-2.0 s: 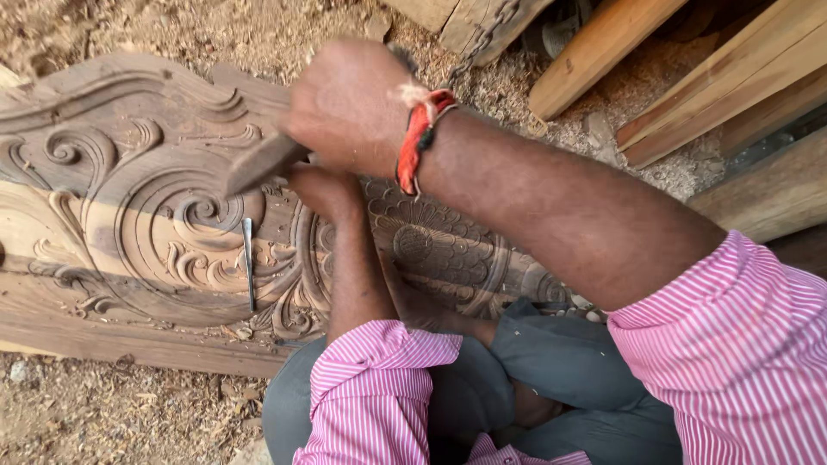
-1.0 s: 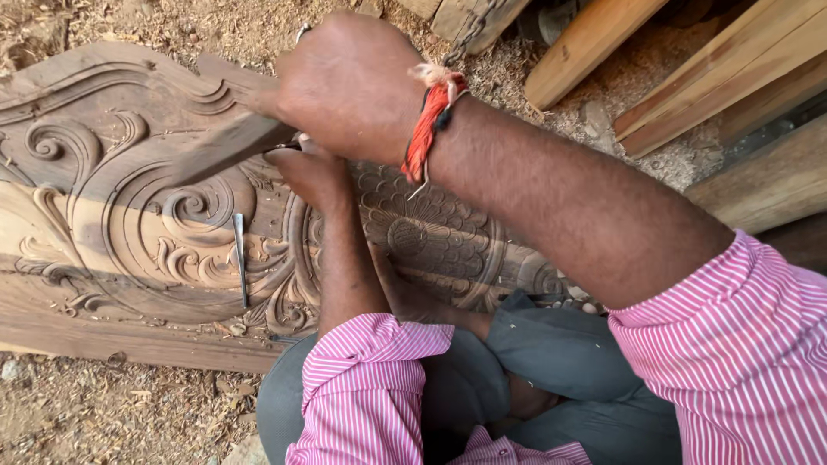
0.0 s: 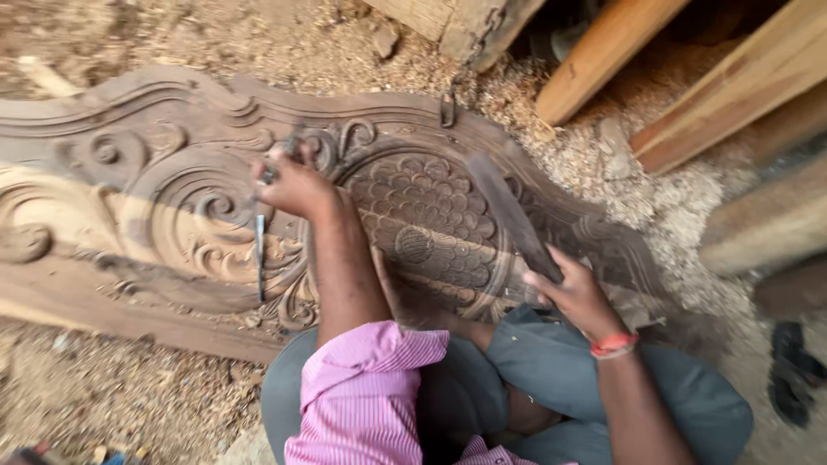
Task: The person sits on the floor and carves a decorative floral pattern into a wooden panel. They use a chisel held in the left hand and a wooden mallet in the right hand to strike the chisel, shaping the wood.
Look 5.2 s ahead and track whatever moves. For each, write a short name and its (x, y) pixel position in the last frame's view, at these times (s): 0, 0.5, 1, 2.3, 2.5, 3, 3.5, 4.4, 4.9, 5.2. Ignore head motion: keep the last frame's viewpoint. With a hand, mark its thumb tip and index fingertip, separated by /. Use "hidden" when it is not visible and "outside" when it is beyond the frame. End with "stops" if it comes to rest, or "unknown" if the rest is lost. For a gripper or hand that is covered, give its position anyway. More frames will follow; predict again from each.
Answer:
dark wooden mallet stick: (517, 226) (520, 232) (503, 228) (307, 108) (302, 109) (286, 105) (330, 100) (296, 80) (337, 97) (343, 94)
thin dark metal chisel: (279, 159) (314, 182) (337, 147) (340, 135) (338, 135) (334, 132) (345, 128) (346, 129) (352, 123) (355, 122)
left hand: (274, 146)/(260, 154) (321, 166)/(304, 173) (348, 141)/(333, 139) (354, 129)/(318, 130) (356, 128)/(331, 129) (365, 115)/(339, 128) (357, 129)/(330, 120) (364, 117)/(350, 123) (371, 113)/(346, 118) (368, 123)/(344, 114)
right hand: (526, 279)/(525, 248) (526, 278)/(523, 257) (511, 274)/(528, 257) (348, 92)/(317, 73) (347, 89)/(316, 74) (339, 84)/(296, 69) (372, 82)/(371, 73) (343, 59)/(324, 45) (376, 81)/(369, 69) (376, 73)/(367, 64)

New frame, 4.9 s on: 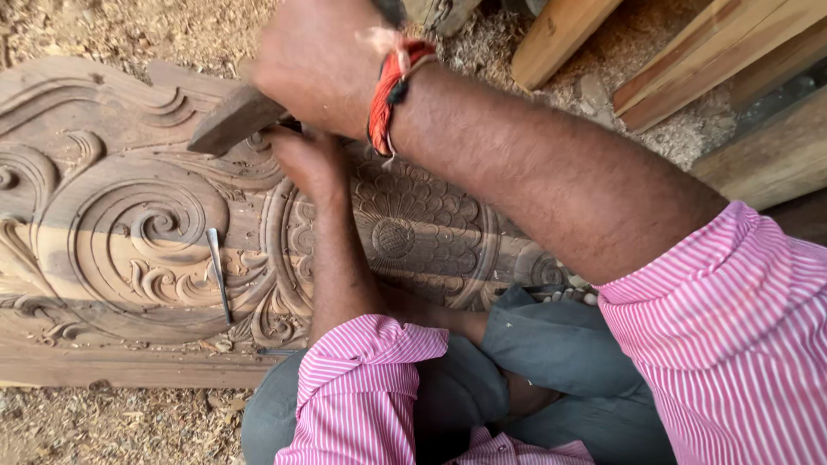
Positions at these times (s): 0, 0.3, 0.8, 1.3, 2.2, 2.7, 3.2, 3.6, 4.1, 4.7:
dark wooden mallet stick: (256, 106) (261, 103) (249, 84) (198, 75) (248, 94) (271, 103) (244, 83) (238, 82) (267, 83) (226, 75)
thin dark metal chisel: (289, 124) (293, 122) (299, 118) (296, 124) (297, 127) (307, 117) (304, 115) (304, 116) (310, 121) (309, 122)
left hand: (309, 110)/(283, 119) (308, 121)/(280, 115) (313, 118)/(292, 115) (307, 119)/(291, 114) (308, 123)/(293, 118) (323, 117)/(293, 109) (322, 110)/(299, 112) (319, 116)/(301, 119) (323, 117)/(304, 112) (325, 114)/(310, 111)
right hand: (299, 81)/(289, 68) (296, 73)/(284, 62) (291, 65)/(279, 52) (277, 59)/(247, 37) unknown

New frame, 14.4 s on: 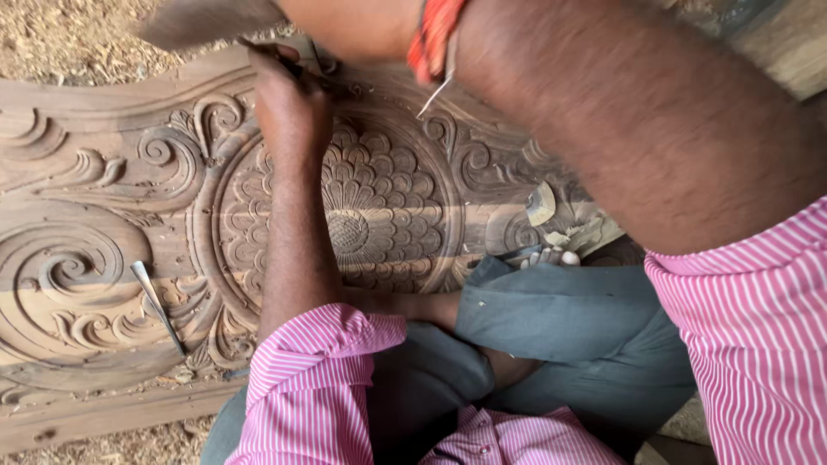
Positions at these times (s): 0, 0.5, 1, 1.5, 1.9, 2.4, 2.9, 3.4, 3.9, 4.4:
dark wooden mallet stick: hidden hidden (283, 27) (540, 185) (572, 150) (566, 145) (486, 157) (516, 145) (521, 140) (494, 139)
thin dark metal chisel: (292, 68) (297, 70) (302, 72) (256, 126) (441, 149) (424, 116) (423, 112) (427, 112) (416, 108) (412, 108)
left hand: (298, 81)/(279, 56) (303, 81)/(279, 53) (318, 66)/(298, 62) (272, 106)/(273, 109) (476, 140)/(463, 148) (462, 106)/(449, 122) (454, 93)/(449, 115) (460, 95)/(449, 111) (448, 86)/(445, 106) (446, 84)/(435, 108)

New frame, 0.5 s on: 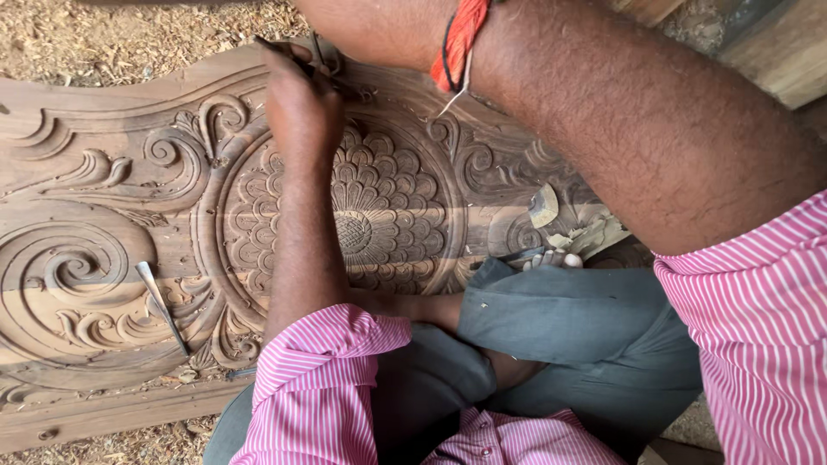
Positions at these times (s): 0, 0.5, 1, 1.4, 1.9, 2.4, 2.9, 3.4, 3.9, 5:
dark wooden mallet stick: hidden (294, 24) (545, 187) (578, 152) (572, 147) (492, 157) (522, 146) (527, 141) (500, 139) (501, 174)
thin dark metal chisel: (304, 67) (309, 69) (263, 123) (446, 148) (430, 115) (429, 111) (433, 112) (422, 108) (418, 107) (376, 184)
left hand: (310, 78)/(286, 50) (325, 64)/(305, 59) (279, 103)/(280, 106) (481, 141)/(468, 148) (468, 106)/(455, 122) (461, 93)/(455, 115) (467, 95)/(455, 110) (455, 86)/(451, 106) (453, 84)/(440, 107) (400, 166)/(382, 158)

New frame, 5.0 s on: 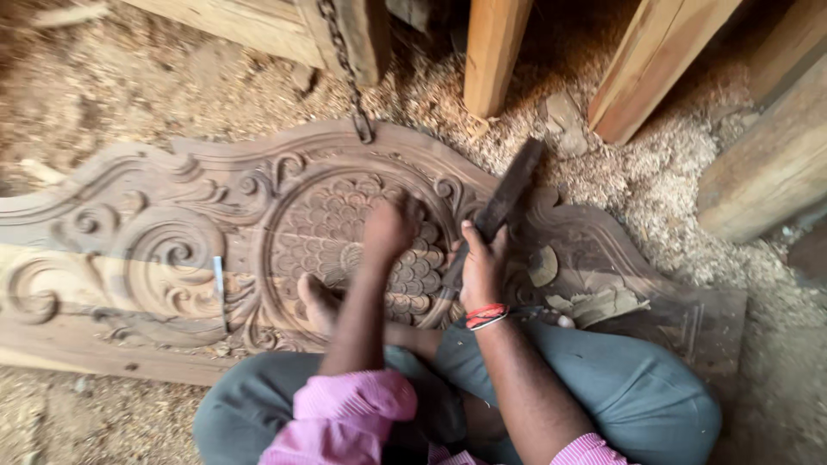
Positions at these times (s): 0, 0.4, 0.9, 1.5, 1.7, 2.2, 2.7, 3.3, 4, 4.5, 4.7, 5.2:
dark wooden mallet stick: (498, 213) (508, 216) (503, 208) (508, 225) (500, 236) (507, 226) (576, 196) (516, 185) (498, 194) (500, 188) (500, 187) (515, 182)
thin dark metal chisel: (398, 213) (388, 240) (374, 240) (368, 261) (362, 279) (372, 265) (354, 226) (372, 214) (361, 146) (395, 138) (403, 134) (456, 170)
left hand: (417, 200)/(408, 194) (388, 223)/(402, 237) (369, 232)/(379, 225) (361, 254)/(365, 240) (350, 264)/(363, 259) (371, 264)/(369, 244) (352, 198)/(356, 196) (383, 206)/(381, 204) (369, 141)/(356, 136) (393, 132)/(392, 126) (412, 141)/(416, 138) (472, 176)/(470, 168)
right hand: (465, 223)/(480, 216) (468, 239)/(480, 233) (466, 237)/(477, 231) (480, 248)/(480, 253) (482, 253)/(482, 272) (485, 247)/(482, 255) (539, 229)/(525, 228) (521, 230)/(496, 232) (494, 235)/(479, 250) (498, 231)/(482, 243) (499, 231)/(484, 243) (485, 239)/(493, 233)

